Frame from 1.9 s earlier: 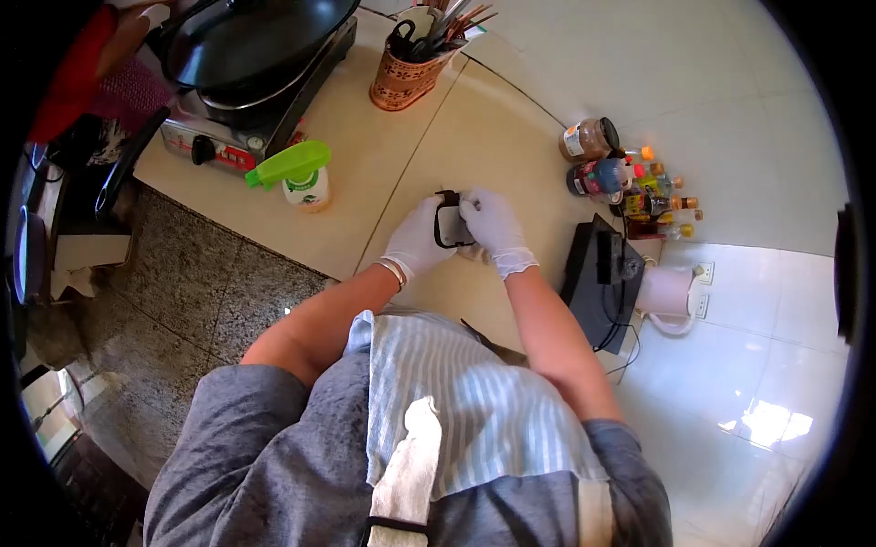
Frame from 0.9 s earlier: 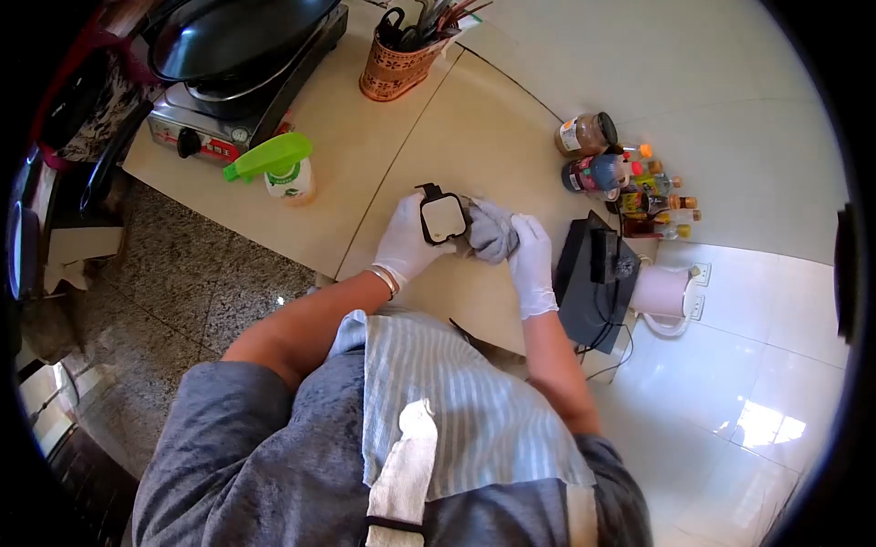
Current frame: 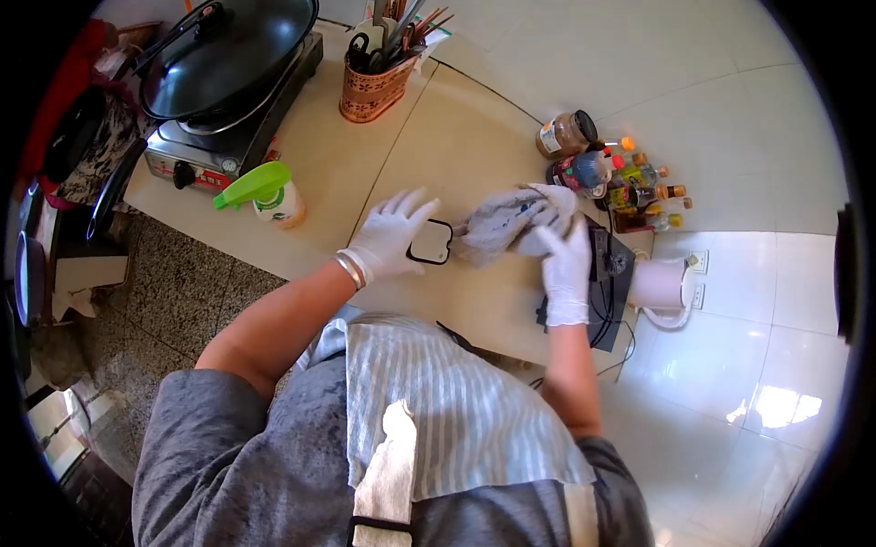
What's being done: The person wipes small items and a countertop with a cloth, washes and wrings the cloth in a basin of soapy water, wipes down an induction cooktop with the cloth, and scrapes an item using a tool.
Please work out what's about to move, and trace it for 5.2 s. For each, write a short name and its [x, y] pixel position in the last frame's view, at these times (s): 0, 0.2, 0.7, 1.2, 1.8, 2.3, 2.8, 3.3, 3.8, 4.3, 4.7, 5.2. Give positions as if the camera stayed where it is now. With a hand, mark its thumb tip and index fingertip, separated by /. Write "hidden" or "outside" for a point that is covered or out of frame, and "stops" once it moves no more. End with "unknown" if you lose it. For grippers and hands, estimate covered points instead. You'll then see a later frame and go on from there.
square seasoning jar with black-rimmed lid: [430, 242] [432, 243] [431, 244] [429, 244] [425, 246] [418, 242] [414, 243] [411, 239] [406, 241] [409, 237] [415, 234] [417, 231]
grey cleaning cloth: [516, 222] [485, 258] [465, 238] [467, 235] [462, 229] [462, 232] [457, 229] [452, 231] [448, 231] [453, 230] [469, 236] [461, 228]
left hand: [420, 256]/[424, 199] [420, 274]/[423, 220] [436, 267]/[420, 230] [443, 264]/[420, 232] [440, 263]/[417, 234] [432, 255]/[411, 230] [432, 258]/[405, 230] [428, 254]/[401, 225] [426, 258]/[397, 224] [426, 252]/[398, 223] [418, 253]/[397, 224] [428, 252]/[399, 221]
right hand: [542, 228]/[555, 201] [509, 255]/[504, 249] [454, 271]/[456, 261] [451, 268]/[452, 249] [450, 264]/[445, 235] [442, 264]/[434, 222] [441, 263]/[430, 217] [445, 266]/[435, 219] [446, 276]/[427, 239] [438, 260]/[434, 226] [510, 219]/[511, 209] [451, 242]/[450, 235]

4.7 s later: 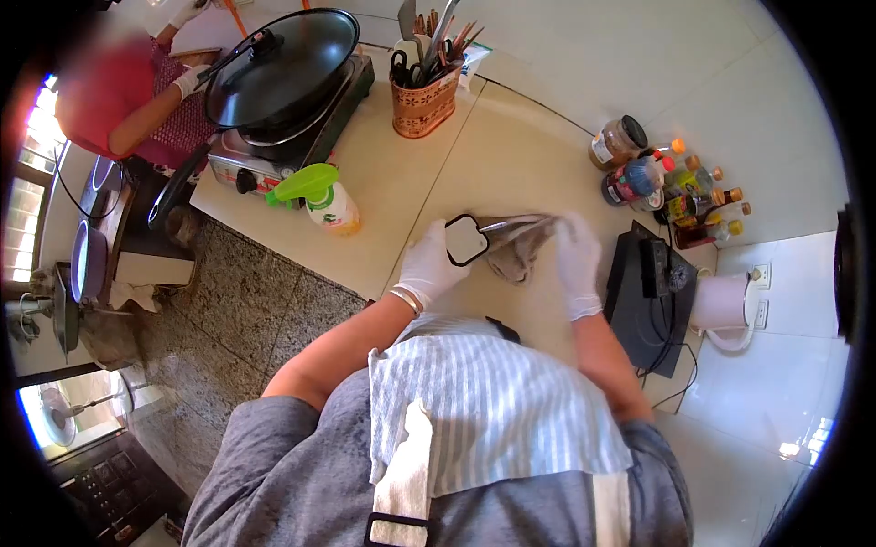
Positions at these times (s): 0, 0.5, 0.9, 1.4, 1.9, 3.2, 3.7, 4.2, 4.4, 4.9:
grey cleaning cloth: [517, 242] [508, 233] [504, 229] [499, 234] [500, 245] [485, 218] [502, 233] [493, 241] [495, 236] [497, 242]
left hand: [465, 260]/[446, 231] [476, 258]/[448, 228] [482, 263]/[456, 208] [475, 259]/[456, 212] [478, 255]/[455, 210] [470, 265]/[447, 222] stops
right hand: [558, 223]/[559, 214] [498, 247]/[497, 240] [481, 242]/[495, 244] [482, 232]/[493, 237] [502, 233]/[500, 223] [465, 231]/[458, 221] [507, 197]/[501, 193] [485, 252]/[481, 249] [480, 252]/[479, 247] [470, 269]/[464, 262]

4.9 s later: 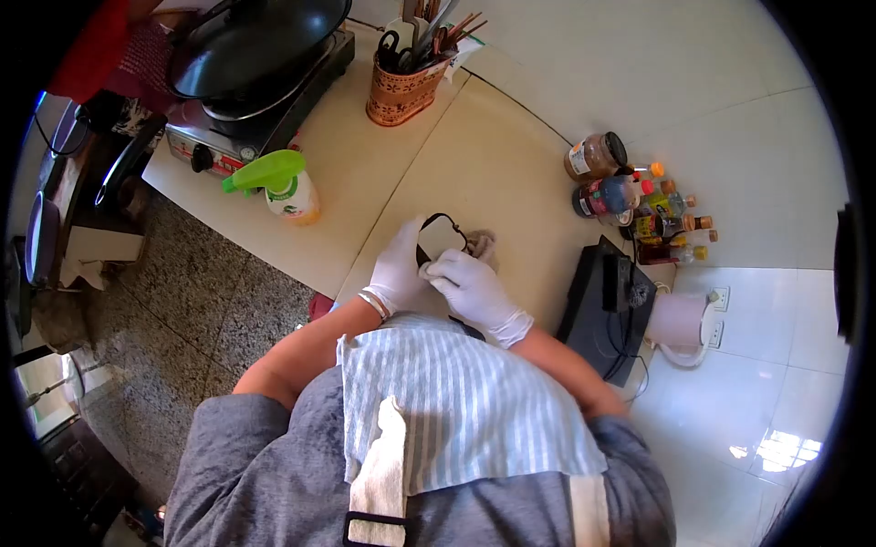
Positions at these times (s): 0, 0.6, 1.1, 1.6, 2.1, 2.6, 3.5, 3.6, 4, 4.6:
square seasoning jar with black-rimmed lid: [439, 239] [364, 255] [369, 245] [394, 223] [402, 200] [530, 135] [577, 183] stops
grey cleaning cloth: [469, 252] [482, 230] [408, 265] [542, 190] [496, 97] [480, 116] [447, 157] [444, 157] [453, 157] [449, 193]
left hand: [438, 265]/[418, 217] [380, 281]/[354, 235] [383, 274]/[362, 228] [404, 252]/[383, 199] [415, 227]/[397, 177] [536, 161]/[531, 110] [565, 198]/[555, 163] [564, 199]/[555, 167] [467, 239]/[458, 208] [270, 302]/[269, 282]
right hand: [438, 277]/[433, 269] [477, 219]/[511, 191] [408, 255]/[399, 245] [530, 198]/[553, 186] [485, 109]/[498, 96] [467, 185]/[465, 165] [442, 190]/[439, 170] [439, 189]/[437, 171] [458, 183]/[455, 171] [441, 181]/[443, 172]

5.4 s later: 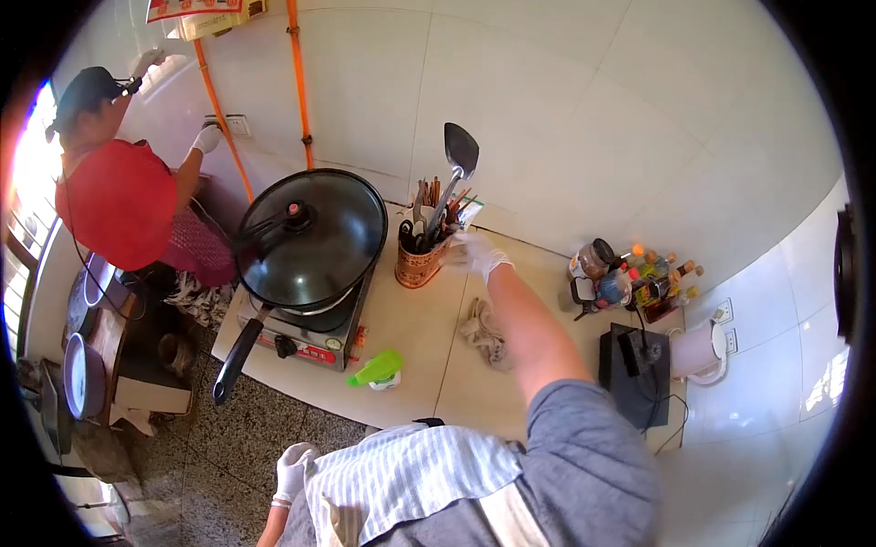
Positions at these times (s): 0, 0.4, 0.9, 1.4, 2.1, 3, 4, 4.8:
grey cleaning cloth: [485, 334] [485, 334] [485, 334] [485, 334] [485, 334] [485, 334] [402, 412] [290, 403]
orange wicker utensil holder with utensils: [420, 257] [420, 257] [439, 259] [547, 317] [594, 355] [593, 355] [593, 355] hidden
spray bottle with green trigger: [382, 372] [382, 372] [382, 372] [382, 372] [382, 372] [391, 371] [307, 541] outside
left hand: [310, 453]/[310, 447] [308, 451]/[308, 446] [315, 449]/[314, 446] [316, 418]/[316, 415] [369, 408]/[350, 375] [402, 392]/[384, 359] [328, 538]/[307, 538] outside
right hand: [454, 232]/[451, 235] [447, 217]/[449, 221] [470, 246]/[465, 240] [591, 331]/[582, 326] [624, 369]/[609, 366] [535, 404]/[524, 406] [413, 426]/[405, 417] [282, 414]/[275, 403]

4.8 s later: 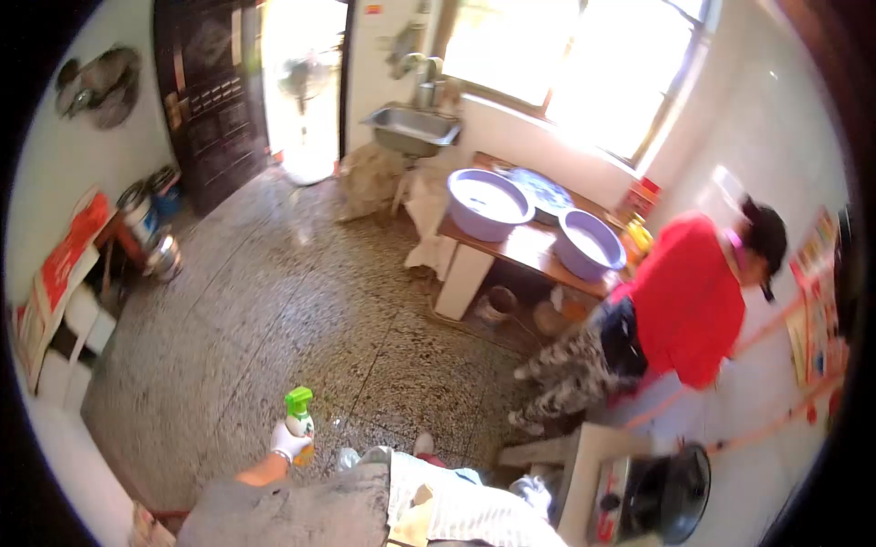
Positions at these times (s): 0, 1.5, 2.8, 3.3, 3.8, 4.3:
grey cleaning cloth: [531, 492] [312, 243] [83, 227] [77, 235] [79, 242] hidden
spray bottle with green trigger: [300, 423] [182, 325] [83, 221] [75, 233] [74, 241] [72, 239]
left hand: [313, 436]/[296, 425] [192, 321]/[180, 330] [84, 226]/[75, 227] [75, 302]/[69, 318] [75, 294]/[70, 313] [89, 292]/[90, 311]
right hand: [522, 488]/[529, 478] [305, 234]/[309, 237] [87, 226]/[85, 225] [76, 236]/[76, 234] [76, 245]/[75, 242] [79, 250]/[79, 251]

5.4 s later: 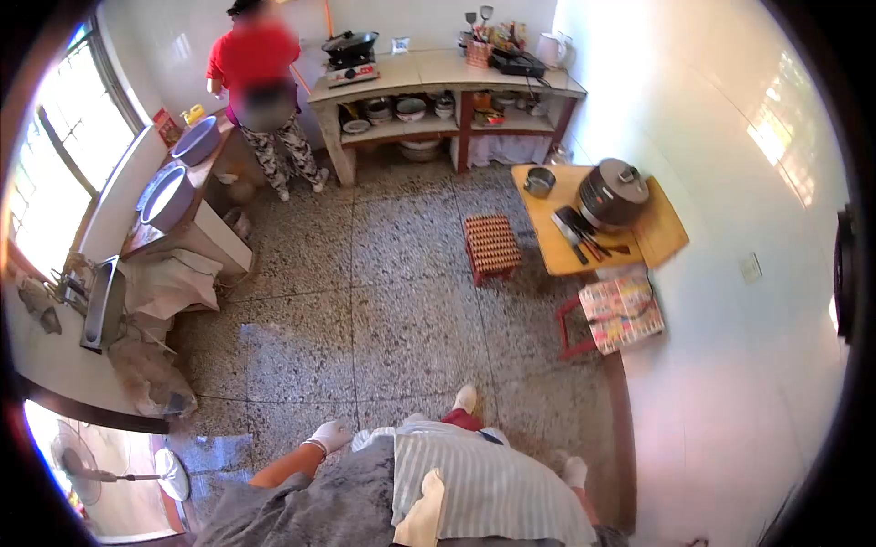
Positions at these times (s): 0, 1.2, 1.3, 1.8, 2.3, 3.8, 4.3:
grey cleaning cloth: [558, 462] [485, 138] [484, 128] [468, 89] [432, 41] [410, 77] [410, 77]
small orange lighter: hidden [379, 74] [379, 74] [379, 74] [379, 74] [454, 58] [488, 71]
left hand: [352, 433]/[343, 428] [351, 211]/[347, 216] [349, 205]/[347, 211] [336, 169]/[332, 174] [355, 119]/[351, 125] [358, 117]/[354, 124] [364, 118]/[357, 124]
right hand: [564, 459]/[564, 460] [488, 102]/[485, 96] [486, 88]/[485, 84] [460, 39]/[456, 38] [427, 11]/[425, 9] [447, 60]/[455, 56] [482, 71]/[493, 66]

